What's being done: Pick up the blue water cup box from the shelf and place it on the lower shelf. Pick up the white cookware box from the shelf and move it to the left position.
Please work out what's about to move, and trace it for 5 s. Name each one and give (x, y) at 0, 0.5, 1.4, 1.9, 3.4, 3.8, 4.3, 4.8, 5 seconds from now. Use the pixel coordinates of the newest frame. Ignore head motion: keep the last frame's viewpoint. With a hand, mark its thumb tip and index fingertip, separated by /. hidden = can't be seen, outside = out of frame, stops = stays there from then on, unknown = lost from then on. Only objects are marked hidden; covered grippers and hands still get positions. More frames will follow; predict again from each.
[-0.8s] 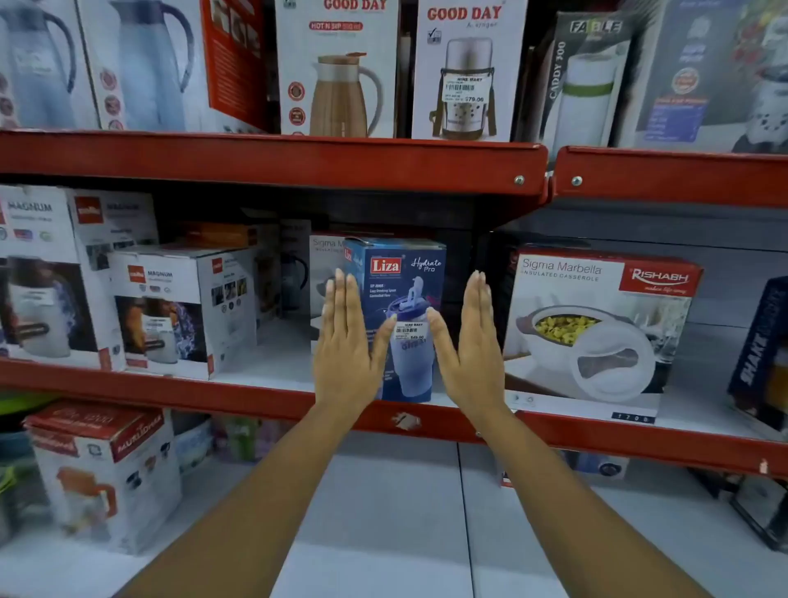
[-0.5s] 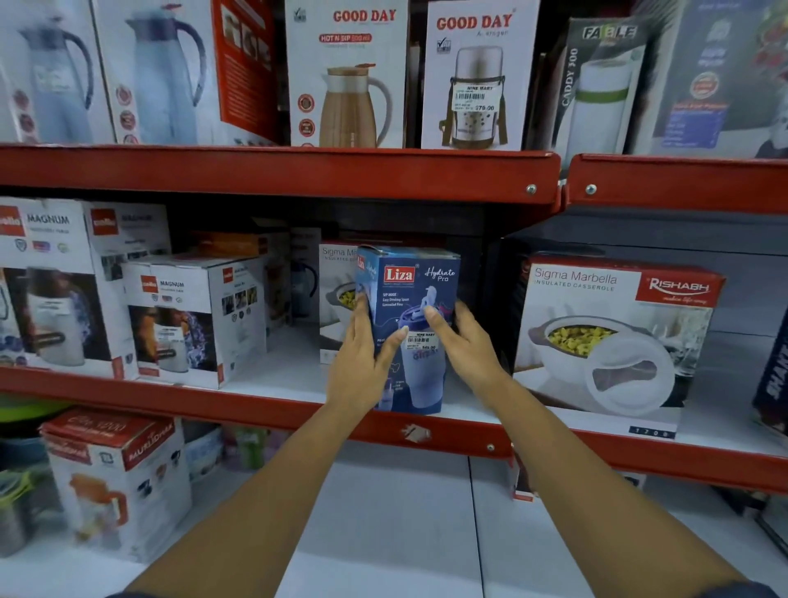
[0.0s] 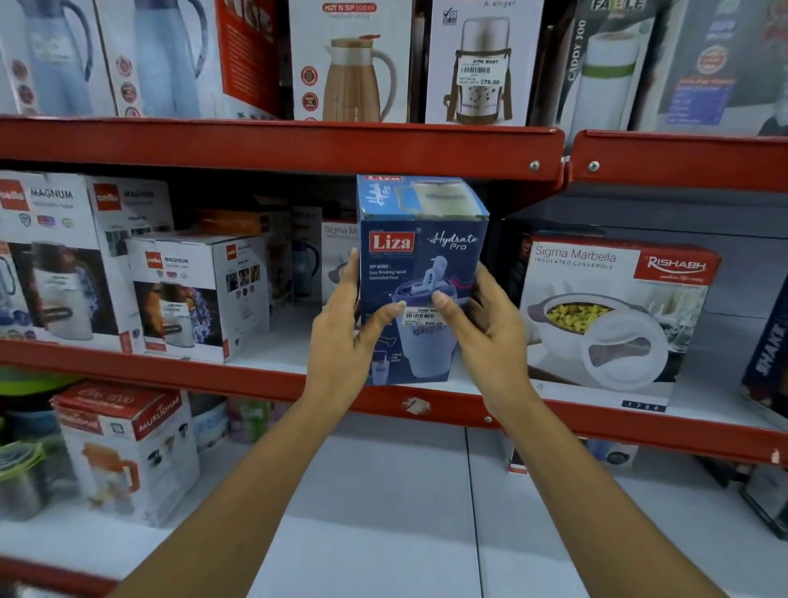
blue Liza water cup box: (416, 284) (396, 417) (417, 543) (421, 509) stops
white Rishabh casserole box: (609, 323) (609, 323) (609, 323) (609, 323) (563, 314) (546, 318) (407, 296) (368, 304) (368, 304)
left hand: (397, 301)/(359, 248) (356, 441)/(328, 377) (399, 572)/(378, 532) (442, 490)/(401, 426) (509, 313)/(473, 276) (479, 326)/(444, 281) (348, 310)/(315, 271) (321, 323)/(304, 300) (324, 320)/(305, 296)
right hand: (439, 297)/(460, 255) (425, 446)/(444, 385) (433, 570)/(448, 534) (473, 503)/(509, 441) (643, 327)/(672, 299) (631, 340)/(663, 303) (460, 317)/(494, 287) (403, 324)/(438, 293) (403, 323)/(440, 294)

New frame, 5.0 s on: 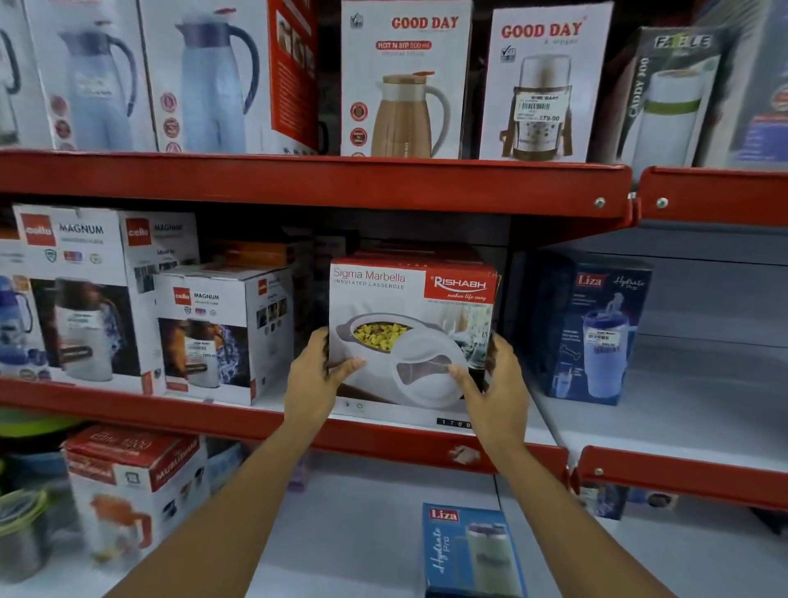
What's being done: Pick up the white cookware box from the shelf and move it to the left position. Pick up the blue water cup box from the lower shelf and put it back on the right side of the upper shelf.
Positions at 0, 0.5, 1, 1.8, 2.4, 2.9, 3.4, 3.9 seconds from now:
blue Liza water cup box: (473, 563) (473, 563) outside outside (621, 537) (666, 361) (636, 367) (640, 363)
left hand: (364, 361)/(341, 333) (372, 401)/(333, 357) outside/(414, 588) outside/(462, 597) (596, 560)/(561, 462) (657, 362)/(624, 298) (630, 367)/(596, 320) (636, 366)/(591, 330)
right hand: (450, 364)/(486, 332) (457, 412)/(498, 368) outside/(510, 583) outside (708, 548)/(710, 474) (717, 367)/(751, 308) (667, 370)/(686, 334) (662, 362)/(702, 319)

